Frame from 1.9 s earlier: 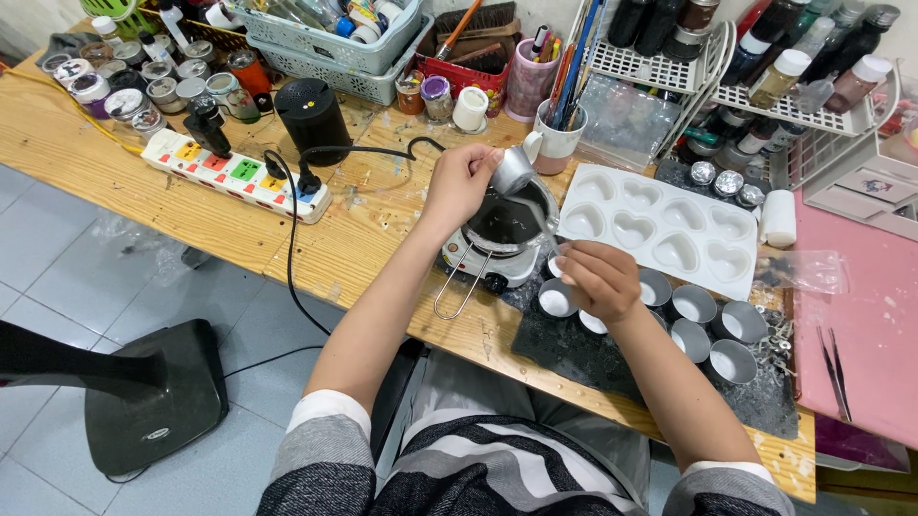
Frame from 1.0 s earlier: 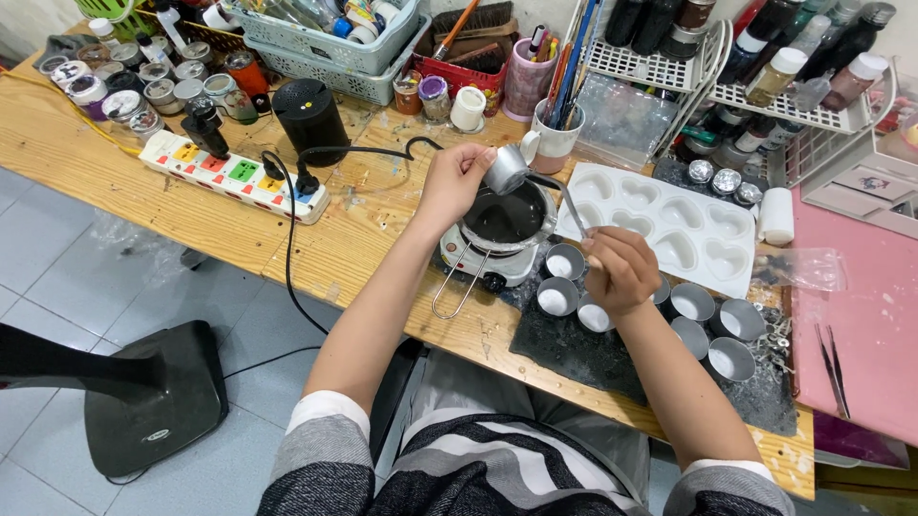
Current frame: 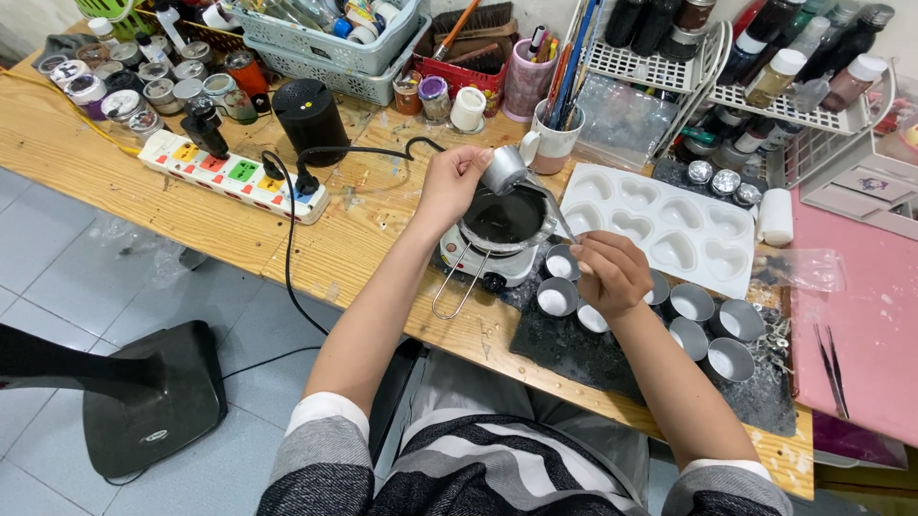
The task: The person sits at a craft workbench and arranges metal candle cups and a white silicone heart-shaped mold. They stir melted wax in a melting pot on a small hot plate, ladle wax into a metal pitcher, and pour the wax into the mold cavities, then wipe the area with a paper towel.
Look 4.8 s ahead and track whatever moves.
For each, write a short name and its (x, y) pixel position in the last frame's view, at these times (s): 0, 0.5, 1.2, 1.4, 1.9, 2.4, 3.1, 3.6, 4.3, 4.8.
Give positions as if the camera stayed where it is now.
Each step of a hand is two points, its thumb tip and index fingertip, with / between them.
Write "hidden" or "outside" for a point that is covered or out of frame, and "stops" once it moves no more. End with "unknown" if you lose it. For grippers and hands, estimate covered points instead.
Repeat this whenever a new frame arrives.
metal spoon: (551, 201) (560, 195) (569, 195) (551, 200) (573, 194) (539, 210) (555, 202) (576, 190) (560, 198) (571, 195)
right hand: (579, 253)/(581, 247) (588, 254)/(589, 246) (586, 254)/(590, 251) (582, 249)/(586, 245) (603, 239)/(604, 237) (567, 252)/(572, 251) (581, 250)/(586, 246) (609, 246)/(611, 240) (585, 248)/(588, 245) (605, 249)/(607, 244)

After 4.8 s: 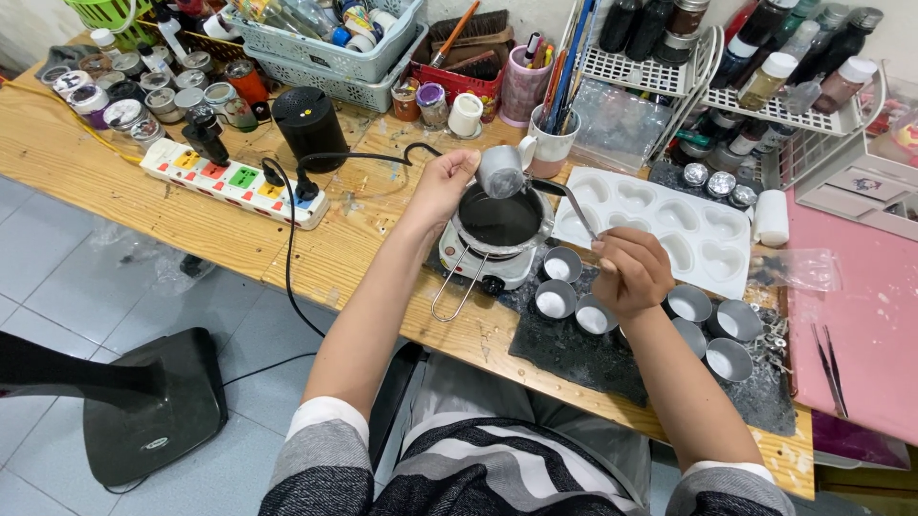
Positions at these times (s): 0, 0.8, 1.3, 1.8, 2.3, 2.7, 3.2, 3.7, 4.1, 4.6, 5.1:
metal spoon: (569, 198) (577, 204) (566, 204) (548, 215) (548, 216) (552, 217) (551, 218) (551, 217) (552, 206) (553, 192) (554, 192)
metal candle cup: (501, 172) (510, 180) (505, 198) (497, 207) (497, 189) (502, 198) (502, 204) (500, 205) (503, 188) (493, 179) (500, 176)
left hand: (478, 156)/(487, 157) (496, 173)/(491, 172) (503, 211)/(497, 202) (495, 221)/(495, 216) (487, 175)/(487, 176) (499, 199)/(496, 198) (503, 218)/(495, 214) (497, 222)/(494, 218) (494, 178)/(495, 178) (471, 163)/(479, 165) (479, 168)/(483, 168)
right hand: (604, 250)/(605, 246) (615, 233)/(611, 235) (604, 202)/(600, 201) (565, 192)/(561, 198) (599, 176)/(588, 189) (591, 179)/(583, 189) (577, 184)/(577, 192) (580, 185)/(577, 193) (584, 186)/(581, 188) (583, 187)/(578, 186) (581, 201)/(577, 195)

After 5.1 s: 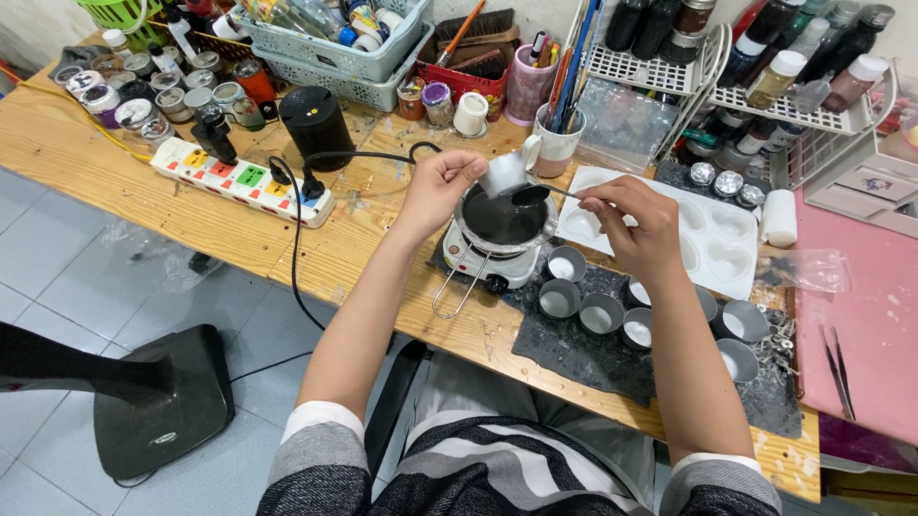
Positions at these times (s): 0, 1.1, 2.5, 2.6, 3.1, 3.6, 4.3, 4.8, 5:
metal spoon: (558, 191) (567, 190) (567, 192) (562, 199) (553, 207) (567, 204) (573, 212) stops
metal candle cup: (503, 175) (517, 230) (494, 191) (493, 184) (507, 172) (526, 207) (544, 219) (641, 281) hidden
left hand: (483, 167)/(487, 166) (505, 244)/(506, 238) (476, 177)/(482, 182) (477, 171)/(483, 178) (489, 162)/(494, 164) (517, 214)/(515, 209) (537, 236)/(531, 231) (620, 289)/(616, 290) (641, 285)/(636, 287)
right hand: (584, 200)/(581, 194) (611, 182)/(602, 180) (639, 174)/(620, 177) (622, 182)/(606, 188) (586, 199)/(579, 198) (621, 179)/(606, 185) (631, 202)/(636, 191) (704, 278)/(703, 270) (721, 289)/(716, 283)

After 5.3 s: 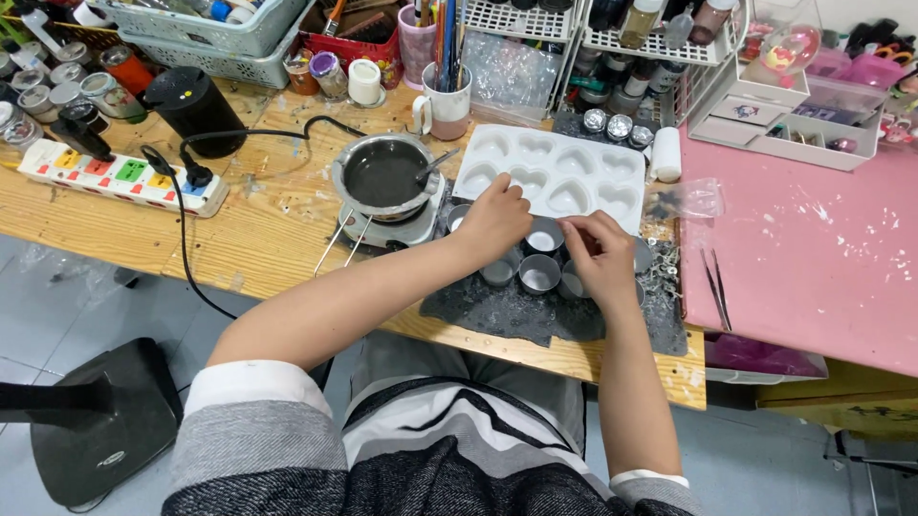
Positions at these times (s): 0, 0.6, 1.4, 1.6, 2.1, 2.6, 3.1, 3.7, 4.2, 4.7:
left hand: (511, 224)/(507, 227) (510, 234)/(508, 235) (469, 279)/(467, 262) (467, 275)/(465, 256) (462, 275)/(463, 255) (457, 273)/(457, 256) (457, 279)/(458, 272) (451, 289)/(439, 266) (448, 288)/(439, 263) (447, 302)/(445, 265)
right hand: (566, 225)/(563, 220) (555, 229)/(555, 226) (504, 274)/(509, 262) (526, 241)/(531, 234) (508, 239)/(511, 234) (494, 226)/(491, 212) (478, 238)/(475, 232) (450, 272)/(457, 266) (451, 267)/(454, 262) (451, 265)/(463, 262)

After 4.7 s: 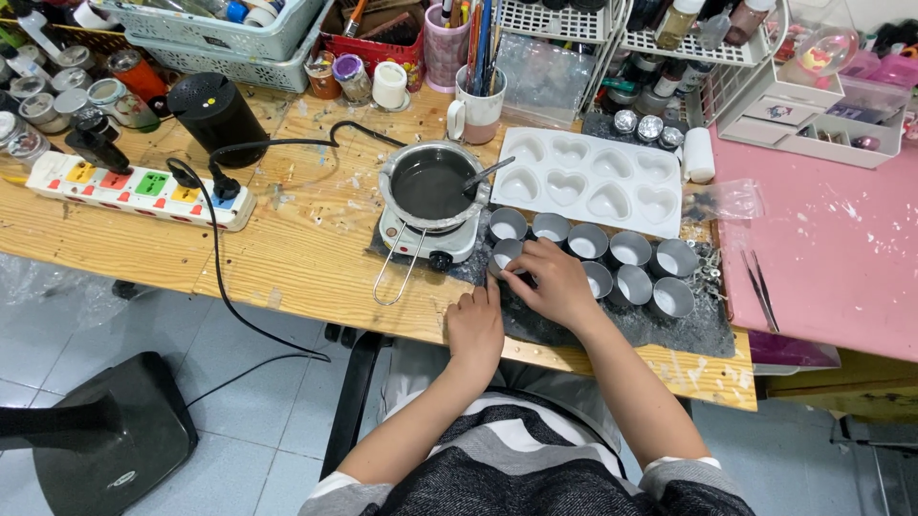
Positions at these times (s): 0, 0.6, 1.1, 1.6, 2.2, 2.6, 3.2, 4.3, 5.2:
metal candle cup: (506, 257) (529, 244) (551, 244) (508, 274) stops
left hand: (489, 311)/(485, 274) (490, 308)/(488, 270) (506, 297)/(500, 266) (501, 309)/(478, 260) (499, 306)/(478, 264) (500, 307)/(478, 264) (496, 304)/(476, 264) (511, 301)/(502, 283) (512, 298)/(513, 289)
right hand: (505, 276)/(517, 273) (543, 247)/(546, 250) (585, 229)/(573, 237) (509, 289)/(517, 284) (508, 240)/(514, 237) (509, 243)/(509, 238) (509, 224)/(514, 223) (497, 245)/(506, 230) (552, 252)/(555, 245)

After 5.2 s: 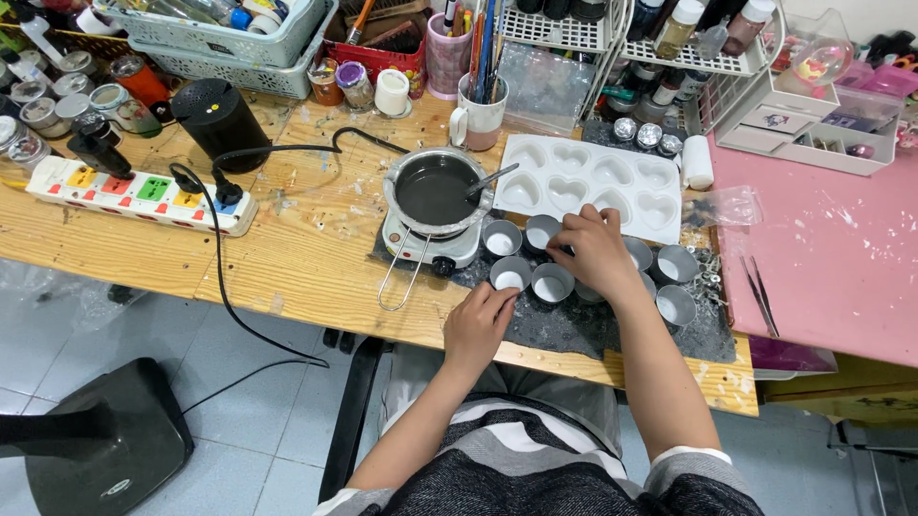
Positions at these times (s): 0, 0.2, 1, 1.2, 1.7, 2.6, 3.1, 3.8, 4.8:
left hand: (514, 302)/(515, 294) (513, 302)/(514, 294) (508, 299)/(512, 290) (511, 298)/(512, 289) (513, 305)/(512, 289) (453, 279)/(429, 265) (454, 275)/(433, 270) (458, 275)/(432, 275) (462, 275)/(440, 272)
right hand: (553, 257)/(557, 250) (561, 257)/(563, 252) (546, 224)/(558, 221) (552, 269)/(555, 258) (541, 323)/(547, 300) (544, 304)/(555, 286) (589, 288)/(587, 292) (603, 293)/(587, 307) (716, 198)/(721, 199)

